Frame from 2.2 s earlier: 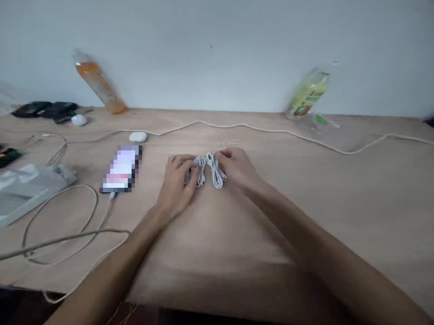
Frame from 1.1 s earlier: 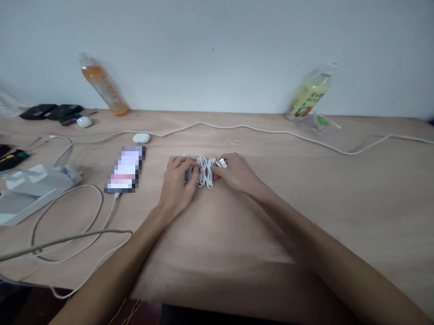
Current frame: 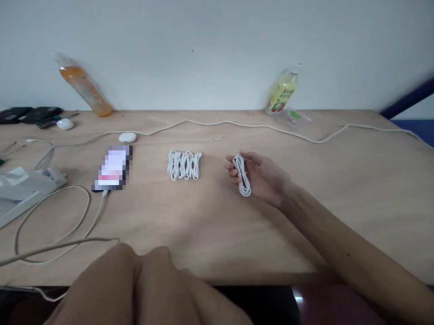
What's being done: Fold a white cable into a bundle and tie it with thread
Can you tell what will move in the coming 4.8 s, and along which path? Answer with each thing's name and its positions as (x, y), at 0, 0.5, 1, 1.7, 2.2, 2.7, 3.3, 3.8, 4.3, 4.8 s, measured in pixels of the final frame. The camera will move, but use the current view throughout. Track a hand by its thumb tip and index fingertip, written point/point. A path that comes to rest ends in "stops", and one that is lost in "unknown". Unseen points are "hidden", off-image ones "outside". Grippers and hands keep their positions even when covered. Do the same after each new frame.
white coiled USB cable: (242, 175) (241, 182) (239, 181) (231, 180) (226, 174) (226, 175) stops
right hand: (235, 155)/(229, 159) (239, 167)/(225, 162) (238, 165)/(232, 163) (237, 167)/(232, 165) (231, 181)/(229, 182) (232, 181)/(228, 184) (233, 181)/(230, 186) (232, 181)/(229, 185) stops

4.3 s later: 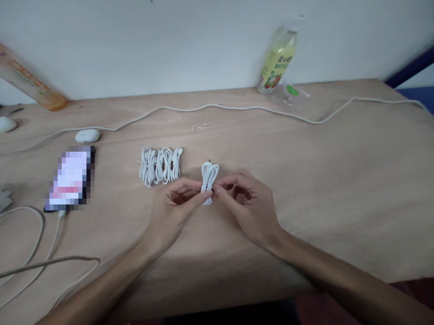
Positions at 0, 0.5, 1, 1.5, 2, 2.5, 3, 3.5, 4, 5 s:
left hand: (214, 193)/(209, 190) (219, 195)/(214, 191) (210, 188)/(211, 183) (208, 191)/(212, 185) (212, 195)/(212, 188) (215, 193)/(211, 191) (213, 191)/(209, 189) (213, 190)/(207, 191) (211, 185)/(211, 187) (209, 187)/(219, 183)

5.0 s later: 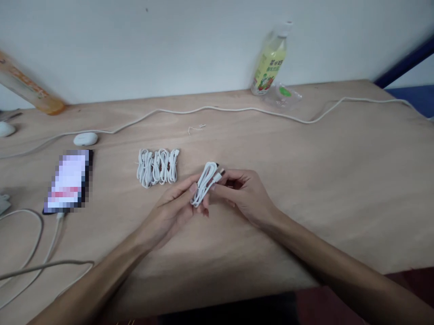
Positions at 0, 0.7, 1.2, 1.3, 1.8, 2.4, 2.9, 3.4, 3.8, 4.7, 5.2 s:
white coiled USB cable: (206, 183) (206, 218) (170, 184) (170, 187) (171, 190) (180, 210) (172, 199) (177, 211) (178, 215) (176, 190) (177, 186)
thin white twist tie: hidden (209, 185) (205, 188) (203, 193) (206, 190) (203, 186) (202, 188) (205, 188) (205, 188) (207, 187) (201, 187)
left hand: (204, 185)/(214, 182) (227, 246)/(217, 245) (201, 180)/(198, 197) (205, 184)/(198, 200) (206, 194)/(204, 196) (202, 195)/(207, 192) (199, 188)/(201, 189) (199, 193)/(207, 189) (200, 194)/(207, 190) (207, 190)/(204, 198) (202, 189)/(197, 195)
right hand: (207, 185)/(211, 193) (216, 182)/(212, 188) (216, 183)/(209, 187) (212, 187)/(205, 192) (215, 189)/(208, 193) (208, 190)/(204, 190) (214, 183)/(209, 189) (209, 188)/(207, 190) (212, 187)/(206, 191) (213, 182)/(210, 188) (209, 183)/(206, 185)

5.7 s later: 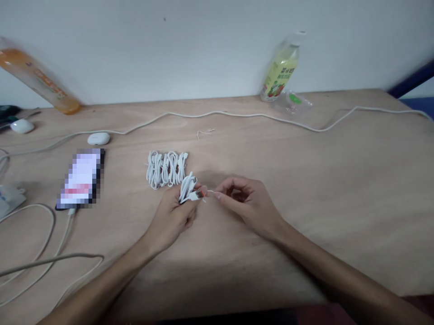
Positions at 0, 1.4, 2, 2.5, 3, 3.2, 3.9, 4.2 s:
white coiled USB cable: (189, 189) (202, 195) (201, 195) (202, 195) (200, 192) (201, 192) (197, 192) (196, 190)
thin white twist tie: (210, 191) (222, 202) (223, 203) (223, 201) (222, 197) (222, 196) (220, 195) (218, 195)
left hand: (211, 192)/(203, 197) (216, 206)/(204, 210) (222, 206)/(206, 213) (216, 205)/(211, 212) (207, 198)/(209, 203) (199, 202)/(210, 200) (198, 200)/(211, 194) (199, 195)/(207, 199)
right hand: (212, 194)/(215, 200) (229, 198)/(230, 207) (234, 200)/(233, 207) (233, 197)/(235, 203) (232, 197)/(233, 206) (232, 197)/(232, 205) (232, 194)/(231, 205) (224, 199)/(228, 207)

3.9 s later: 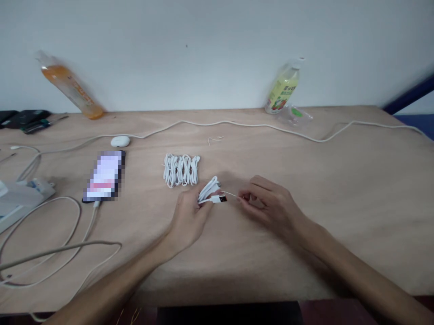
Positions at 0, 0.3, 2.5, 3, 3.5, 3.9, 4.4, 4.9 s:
white coiled USB cable: (210, 190) (208, 189) (200, 186) stops
thin white twist tie: (231, 194) (229, 194) (212, 139) (214, 136) (215, 136) (226, 137) (228, 141) (228, 141)
left hand: (211, 197)/(222, 193) (212, 194)/(218, 197) (208, 187)/(216, 188) (209, 189)/(215, 188) (208, 190)/(215, 187) stops
right hand: (242, 193)/(241, 203) (234, 198)/(238, 206) (215, 139)/(215, 141) (217, 137)/(214, 139) (220, 137)/(217, 139) (230, 138)/(231, 140) (231, 142)/(232, 146) (233, 141)/(232, 142)

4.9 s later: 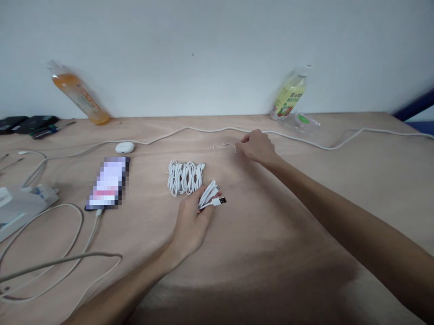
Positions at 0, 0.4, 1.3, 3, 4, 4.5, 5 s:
thin white twist tie: (216, 147) (216, 147) (216, 147) (227, 200) (231, 201) (229, 154) (234, 146)
left hand: (212, 202)/(220, 198) (212, 203)/(221, 198) (212, 203)/(221, 198) (221, 198)/(216, 203) (227, 193)/(219, 204) (222, 193)/(216, 198) (221, 194)/(215, 198)
right hand: (238, 147)/(238, 148) (237, 147)/(237, 144) (237, 144)/(238, 141) (219, 191)/(221, 195) (218, 193)/(220, 197) (228, 151)/(230, 153) (235, 142)/(236, 142)

